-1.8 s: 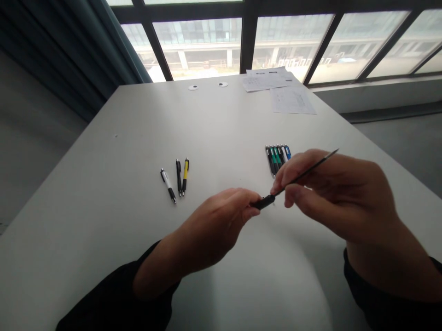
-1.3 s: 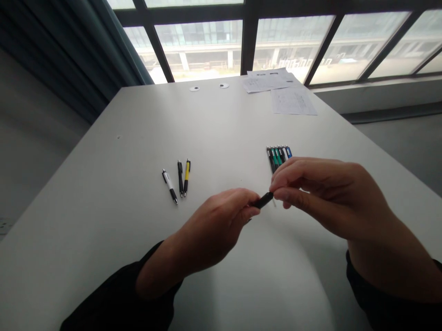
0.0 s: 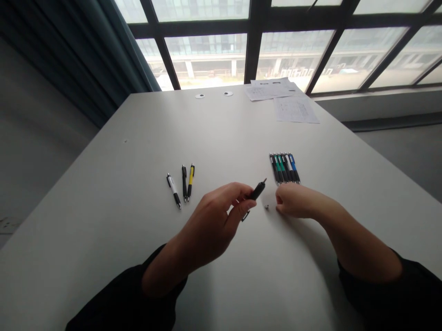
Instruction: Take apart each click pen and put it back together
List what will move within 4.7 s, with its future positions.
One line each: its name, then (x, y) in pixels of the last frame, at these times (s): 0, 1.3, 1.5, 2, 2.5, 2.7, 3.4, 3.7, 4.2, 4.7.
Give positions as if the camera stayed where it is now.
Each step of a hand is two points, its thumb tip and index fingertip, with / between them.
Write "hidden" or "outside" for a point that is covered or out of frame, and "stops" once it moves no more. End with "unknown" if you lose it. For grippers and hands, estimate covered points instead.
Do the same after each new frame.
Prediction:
black click pen barrel: (253, 197) (259, 203) (256, 200) (257, 200) (260, 203) (260, 204) (255, 204) (251, 200) (247, 199) (246, 200)
small pen spring: (278, 207) (272, 194) (269, 189) (270, 188) (275, 191) hidden hidden hidden hidden hidden
silver cone pen tip: (267, 207) (267, 207) (267, 207) (273, 199) (281, 188) (279, 188) (275, 200) (274, 197) hidden hidden
left hand: (250, 202)/(254, 203) (255, 209)/(261, 211) (253, 205)/(260, 207) (254, 206)/(260, 207) (255, 209)/(259, 210) (255, 210)/(260, 211) (253, 207)/(253, 208) (251, 204)/(253, 202) (245, 197)/(247, 200) (243, 200)/(244, 201)
right hand: (280, 208)/(283, 210) (278, 204)/(272, 195) (265, 216)/(261, 192) (264, 201)/(263, 203) (284, 195)/(280, 185) (283, 196)/(278, 187) (271, 196)/(292, 211) (273, 196)/(288, 209) (264, 201)/(289, 224) (256, 192)/(264, 211)

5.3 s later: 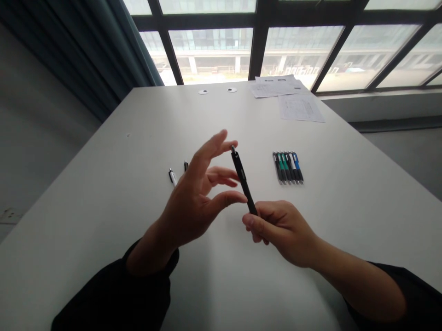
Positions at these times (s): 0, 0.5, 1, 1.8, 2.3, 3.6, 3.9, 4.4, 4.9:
black click pen barrel: hidden hidden (240, 180) (277, 163) (279, 163) (279, 164) (274, 165) stops
yellow click pen barrel: (196, 176) (196, 176) (196, 176) (196, 176) (196, 176) (196, 176) (196, 176) (195, 170) (249, 186)
left hand: (249, 198)/(232, 135) (249, 205)/(248, 161) (245, 184)/(232, 151) (246, 194)/(242, 199) (246, 195)/(242, 200) (246, 196)/(242, 201) (243, 194)/(239, 197) (197, 176)/(193, 178) (239, 197)/(238, 200)
right hand: (243, 220)/(256, 241) (236, 231)/(250, 244) (239, 217)/(250, 230) (270, 181)/(278, 191) (271, 180)/(279, 191) (271, 179)/(279, 192) (265, 188)/(273, 199) (263, 190)/(272, 203) (270, 188)/(267, 187)

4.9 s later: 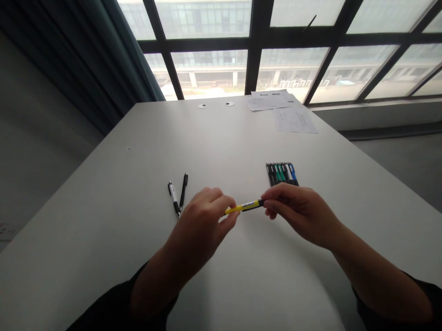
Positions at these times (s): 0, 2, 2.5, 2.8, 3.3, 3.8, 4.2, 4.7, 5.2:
yellow click pen barrel: hidden (257, 204) (256, 207) (254, 211) (232, 209) hidden hidden (240, 231) hidden
silver cone pen tip: hidden hidden hidden hidden (191, 186) (272, 217) (266, 223) (269, 221) (275, 223)
left hand: (236, 211)/(234, 214) (217, 196)/(217, 208) (215, 197)/(215, 221) (216, 197)/(208, 232) (199, 186)/(209, 196) (254, 228)/(258, 224) (260, 235)/(257, 221) (259, 235)/(255, 226) (254, 235)/(259, 225)
right hand: (265, 202)/(262, 201) (317, 192)/(311, 205) (316, 197)/(317, 221) unknown

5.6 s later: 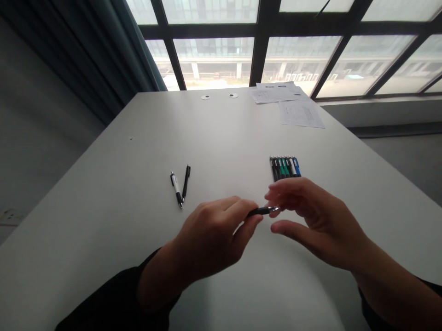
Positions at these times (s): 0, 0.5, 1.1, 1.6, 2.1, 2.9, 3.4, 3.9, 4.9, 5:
yellow click pen barrel: (256, 211) (255, 213) (256, 214) (250, 213) (245, 207) (256, 215) (239, 210) (239, 211) (250, 218) (246, 202)
small pen spring: hidden hidden hidden (263, 210) (264, 211) (265, 211) (281, 193) (278, 211) (279, 214) (279, 214)
thin ink refill: hidden hidden hidden hidden hidden hidden (259, 202) (258, 202) (273, 202) (301, 181)
left hand: (256, 219)/(258, 215) (255, 219)/(259, 214) (258, 221)/(261, 213) (255, 215)/(242, 225) (246, 207)/(245, 214) (257, 219)/(258, 225) (242, 209)/(236, 224) (244, 209)/(237, 223) (260, 214)/(263, 225) (252, 204)/(257, 207)
right hand: (272, 220)/(272, 203) (273, 221)/(272, 213) (271, 219)/(271, 214) (277, 218)/(271, 213) (271, 213)/(270, 218) (265, 220)/(264, 220) (283, 202)/(291, 208) (281, 212)/(287, 218) (281, 201)/(276, 199) (303, 177)/(301, 181)

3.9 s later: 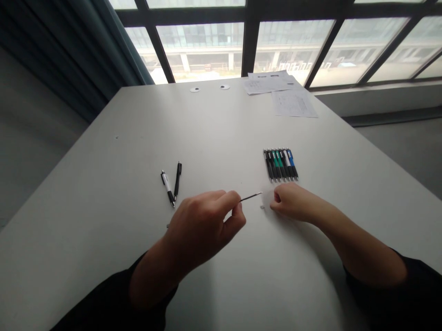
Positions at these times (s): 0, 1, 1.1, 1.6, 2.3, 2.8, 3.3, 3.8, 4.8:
yellow click pen barrel: (230, 208) (240, 214) (237, 198) (245, 228) (244, 225) stops
thin ink refill: (249, 198) (264, 197) (292, 173) (288, 210) (286, 211) (286, 211) (286, 211) (286, 211) hidden
left hand: (235, 205)/(228, 220) (251, 210)/(255, 221) (243, 200)/(249, 202) (251, 206)/(248, 205) (251, 205)/(245, 200) (232, 191)/(216, 197) (228, 197)/(211, 196) (227, 198)/(211, 198) (255, 215)/(241, 215)
right hand: (276, 205)/(282, 210) (271, 195)/(267, 194) (294, 169)/(292, 174) (278, 201)/(292, 209) (283, 196)/(297, 205) (284, 198)/(297, 205) (285, 198)/(298, 204) (285, 198)/(297, 204) (273, 208)/(283, 213)

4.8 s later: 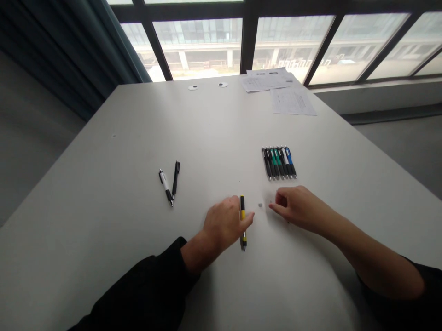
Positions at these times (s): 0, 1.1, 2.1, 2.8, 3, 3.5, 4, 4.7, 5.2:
yellow click pen barrel: (243, 222) (244, 205) (245, 213) (242, 207) (242, 207) (240, 203) (242, 207) stops
small pen spring: (270, 209) (270, 209) (270, 209) (270, 209) (270, 209) (266, 208) (263, 200) (251, 196) (250, 196)
thin ink refill: hidden (285, 203) (276, 183) (254, 196) (253, 195) (251, 194) (251, 200) hidden hidden
left hand: (253, 213)/(239, 214) (241, 211)/(240, 206) (242, 221)/(242, 212) (240, 213)/(241, 207) (241, 213)/(242, 206) (239, 210)/(240, 204) (239, 212)/(240, 207) stops
right hand: (271, 206)/(281, 211) (291, 211)/(296, 214) (276, 182)/(279, 184) (257, 204)/(257, 205) (256, 204)/(255, 207) (271, 210)/(276, 211) (267, 209)/(272, 209) (258, 198)/(258, 196) (257, 199)/(255, 195)

